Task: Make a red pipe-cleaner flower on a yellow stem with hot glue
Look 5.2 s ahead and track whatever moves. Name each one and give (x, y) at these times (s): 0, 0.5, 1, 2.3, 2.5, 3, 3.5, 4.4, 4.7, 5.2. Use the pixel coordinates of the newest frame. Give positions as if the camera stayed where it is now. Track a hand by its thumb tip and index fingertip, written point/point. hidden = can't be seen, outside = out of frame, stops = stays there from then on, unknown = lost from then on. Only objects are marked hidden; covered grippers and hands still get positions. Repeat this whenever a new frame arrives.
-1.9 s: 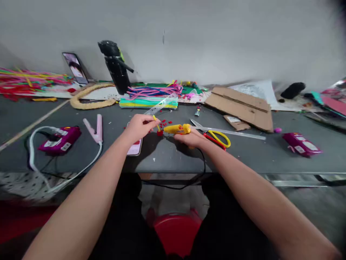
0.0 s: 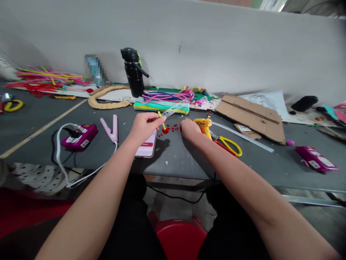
red pipe-cleaner flower on yellow stem: (163, 124) (165, 124) (170, 126) (175, 138) (175, 137) (175, 134) (179, 134) (183, 135) stops
small red pipe-cleaner petal: hidden (182, 134) (184, 142) (187, 151) (187, 150) (184, 141) (182, 139) (186, 135) (186, 136) hidden
left hand: (167, 118)/(163, 125) (169, 118)/(165, 124) (175, 122)/(171, 127) (180, 134)/(175, 137) (178, 137)/(175, 137) (177, 138)/(177, 137) (180, 137)/(179, 136) (188, 138)/(184, 139) stops
right hand: (186, 129)/(182, 128) (183, 133)/(184, 133) (186, 139)/(186, 142) (187, 150)/(188, 151) (189, 150)/(188, 151) (187, 140)/(187, 144) (184, 139)/(185, 142) (187, 135)/(188, 138) stops

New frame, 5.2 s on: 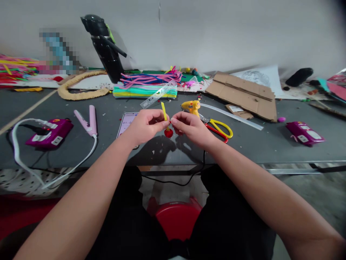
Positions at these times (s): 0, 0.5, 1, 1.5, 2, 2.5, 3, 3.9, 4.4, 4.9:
red pipe-cleaner flower on yellow stem: (166, 121) (169, 121) (168, 121) (166, 115) (165, 114) (166, 114) (166, 115) (164, 115) (164, 114) (160, 114)
left hand: (172, 124)/(168, 126) (177, 122)/(169, 126) (176, 123)/(170, 124) (172, 117)/(169, 119) (172, 116)/(169, 118) (173, 117)/(170, 118) (173, 117)/(170, 117) (171, 117)/(167, 117) (170, 117)/(167, 117) (168, 119)/(165, 115)

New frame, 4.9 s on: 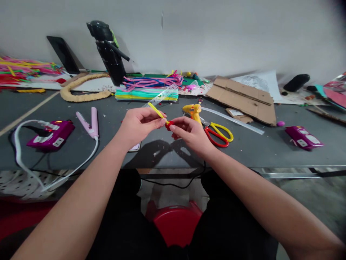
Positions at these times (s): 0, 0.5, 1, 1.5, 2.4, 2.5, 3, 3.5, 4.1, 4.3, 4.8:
red pipe-cleaner flower on yellow stem: (162, 117) (164, 114) (165, 114) (165, 113) (154, 104) (145, 100) (132, 96) (151, 107) (171, 114) (171, 115) (175, 117)
left hand: (171, 122)/(167, 118) (171, 125)/(172, 119) (172, 124)/(172, 118) (172, 125)/(173, 118) (161, 117)/(161, 113) (153, 112)/(152, 109) (140, 107)/(140, 105) (158, 119)/(159, 112) (177, 126)/(176, 118) (178, 127)/(176, 118) (178, 129)/(178, 119)
right hand: (168, 126)/(170, 125) (170, 124)/(172, 122) (171, 124)/(173, 122) (172, 123)/(174, 122) (168, 116)/(170, 117) (163, 121)/(164, 121) (148, 126)/(148, 128) (169, 119)/(174, 127) (177, 121)/(179, 125) (177, 121)/(178, 125) (176, 124)/(182, 125)

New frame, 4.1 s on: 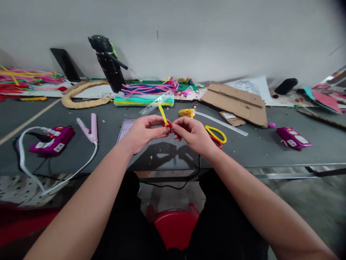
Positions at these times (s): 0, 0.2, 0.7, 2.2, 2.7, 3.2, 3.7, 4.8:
red pipe-cleaner flower on yellow stem: (165, 119) (165, 120) (168, 122) (172, 118) (168, 114) (173, 117) (175, 120) (173, 122)

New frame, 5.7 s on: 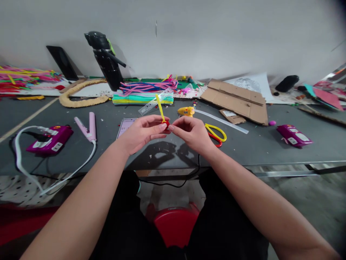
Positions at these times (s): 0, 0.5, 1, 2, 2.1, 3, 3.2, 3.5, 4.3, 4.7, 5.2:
left hand: (167, 126)/(169, 120) (165, 122)/(165, 119) (162, 115)/(166, 119) (171, 118)/(170, 123) stops
right hand: (167, 129)/(172, 129) (184, 130)/(190, 134) (171, 132)/(174, 134) (170, 128)/(171, 129) (169, 127)/(171, 130) (171, 129)/(171, 130) (171, 129)/(171, 130) (171, 128)/(171, 129) (171, 128)/(172, 128) (169, 126)/(173, 129) (167, 128)/(173, 127)

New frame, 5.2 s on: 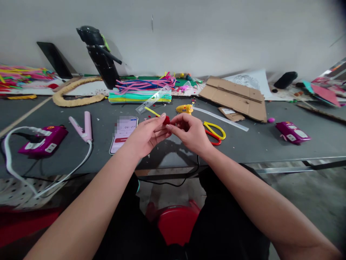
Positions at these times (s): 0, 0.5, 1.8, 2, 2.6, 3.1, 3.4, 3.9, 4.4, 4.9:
red pipe-cleaner flower on yellow stem: (159, 116) (159, 115) (157, 117) (157, 114) (156, 109) stops
yellow hot glue gun: (185, 109) (185, 109) (187, 107) (190, 112) (187, 118) stops
left hand: (167, 115)/(168, 120) (166, 114)/(167, 119) (164, 125)/(162, 121) (162, 123)/(159, 117) (161, 121)/(160, 117) (161, 121)/(159, 116) (162, 121)/(160, 117) stops
right hand: (165, 126)/(171, 125) (166, 131)/(171, 127) (183, 120)/(181, 115) (178, 118)/(181, 121) (173, 126)/(179, 132) stops

